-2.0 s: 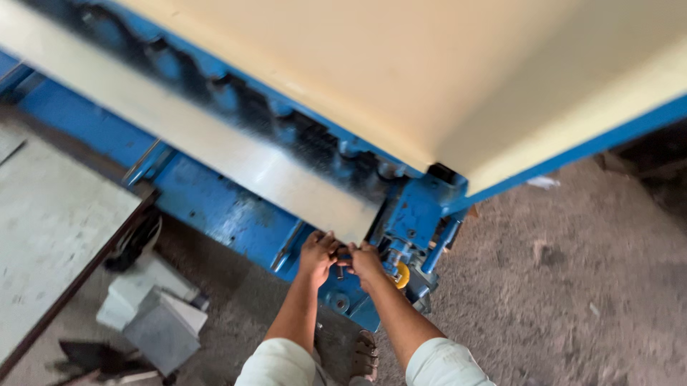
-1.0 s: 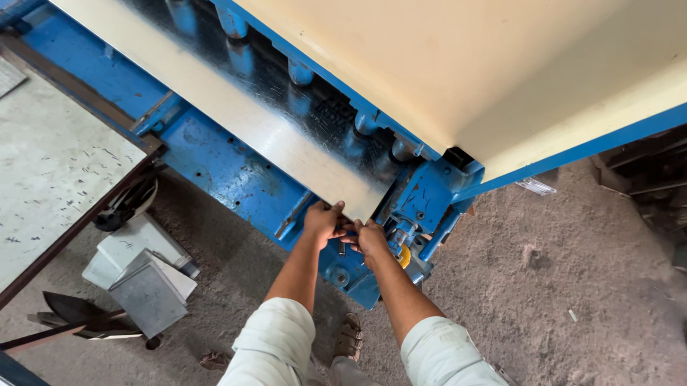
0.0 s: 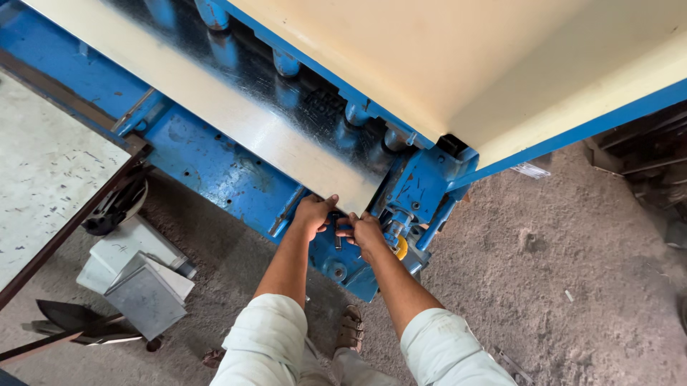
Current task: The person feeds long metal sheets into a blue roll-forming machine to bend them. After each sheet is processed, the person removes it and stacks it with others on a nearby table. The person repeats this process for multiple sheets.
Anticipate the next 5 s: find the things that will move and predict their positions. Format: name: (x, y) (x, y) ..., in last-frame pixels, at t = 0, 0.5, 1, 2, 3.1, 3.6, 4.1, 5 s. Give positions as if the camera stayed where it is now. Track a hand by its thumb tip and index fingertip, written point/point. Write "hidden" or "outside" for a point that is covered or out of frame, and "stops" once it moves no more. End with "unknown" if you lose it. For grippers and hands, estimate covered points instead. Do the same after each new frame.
long galvanized sheet stamped AM/NS INDIA: (215, 94) (216, 97) (216, 97) (221, 99) (151, 206) outside outside outside
left hand: (337, 195)/(333, 206) (336, 196)/(333, 206) (336, 196)/(332, 208) (336, 197)/(332, 210) (234, 325)/(235, 313) outside unknown
right hand: (353, 213)/(345, 214) (352, 213)/(345, 215) (353, 214)/(345, 214) (352, 214)/(345, 216) (302, 209)/(316, 224) (150, 327)/(154, 342) outside outside

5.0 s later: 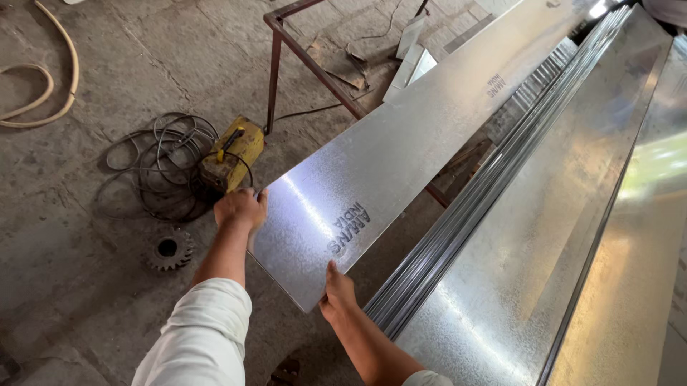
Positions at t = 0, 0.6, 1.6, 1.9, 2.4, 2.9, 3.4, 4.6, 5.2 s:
long galvanized sheet stamped AM/NS INDIA: (413, 139) (399, 138) (330, 156) (330, 156) (330, 156) (330, 156) hidden hidden hidden
long plain galvanized sheet: (633, 247) (633, 247) (633, 247) (488, 296) (513, 291) (587, 315) (592, 299) (606, 355) (624, 384)
left hand: (264, 191)/(250, 198) (265, 198)/(249, 185) outside outside outside outside outside outside outside
right hand: (332, 261)/(320, 277) (313, 278)/(323, 268) outside outside outside outside outside outside outside

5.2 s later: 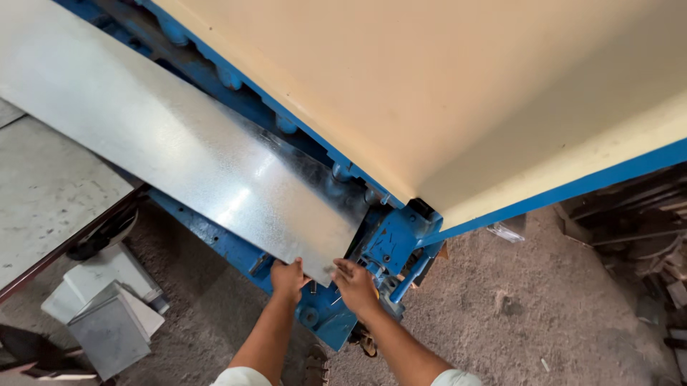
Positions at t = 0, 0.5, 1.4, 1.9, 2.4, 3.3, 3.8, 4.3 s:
long plain galvanized sheet: (182, 145) (184, 139) (200, 139) (235, 138) (257, 149) (204, 125) (200, 129) (205, 131)
left hand: (299, 257)/(296, 253) (306, 244)/(304, 242) (308, 231)/(304, 231) (314, 231)/(312, 233) (305, 245)/(306, 247) (316, 253)/(317, 251) stops
right hand: (331, 273)/(334, 260) (333, 276)/(333, 260) (315, 254)/(320, 226) (320, 246)/(327, 224) (316, 254)/(321, 231) (339, 263)/(327, 241) stops

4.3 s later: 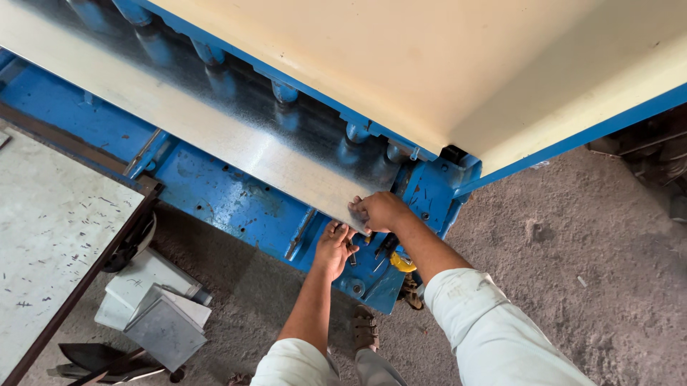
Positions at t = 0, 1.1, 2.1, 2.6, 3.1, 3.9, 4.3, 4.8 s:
long plain galvanized sheet: (204, 118) (196, 121) (199, 122) (213, 116) (204, 140) outside outside hidden
left hand: (345, 224)/(346, 217) (345, 224)/(346, 221) (345, 226)/(345, 221) (345, 227)/(345, 223) (333, 231)/(332, 236) outside outside outside
right hand: (371, 231)/(355, 211) (370, 231)/(361, 218) (369, 234)/(359, 217) (365, 231)/(352, 212) (379, 267)/(377, 243) (269, 307)/(272, 306) outside outside

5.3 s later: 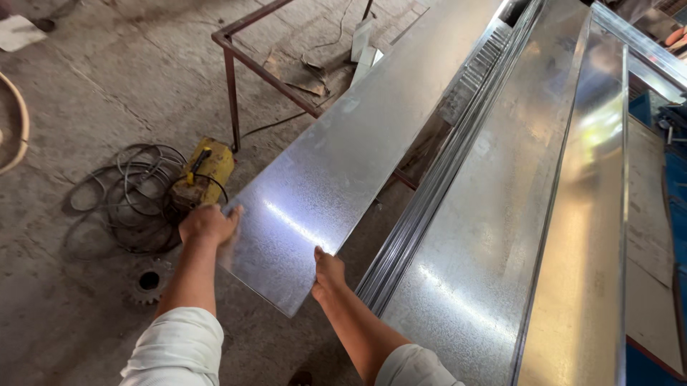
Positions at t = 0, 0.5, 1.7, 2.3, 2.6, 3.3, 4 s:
long plain galvanized sheet: (370, 134) (346, 149) (373, 233) stops
long plain galvanized sheet: (585, 214) (585, 214) outside outside outside outside outside
left hand: (241, 208)/(217, 209) (247, 228)/(212, 215) outside outside outside outside outside
right hand: (315, 246)/(320, 256) (313, 302)/(327, 279) outside outside outside outside (487, 365)/(488, 354)

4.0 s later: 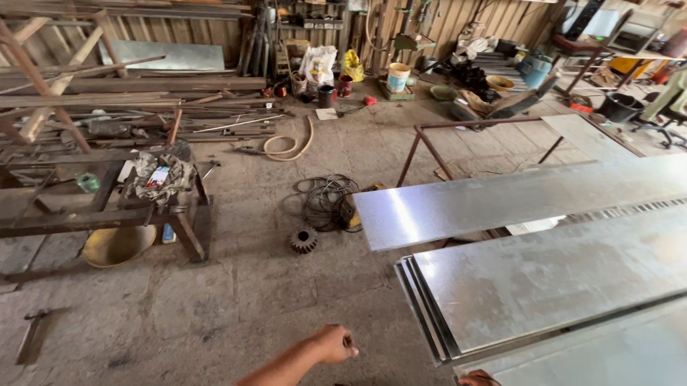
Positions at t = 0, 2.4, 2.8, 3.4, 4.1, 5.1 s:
long plain galvanized sheet: (612, 354) hidden (583, 227) (555, 234) (588, 242) (618, 261)
right hand: (442, 368)/(449, 366) (405, 356)/(406, 360) (390, 334)/(390, 338) (378, 329)/(378, 338) (386, 337)/(386, 347) (454, 348)/(452, 360)

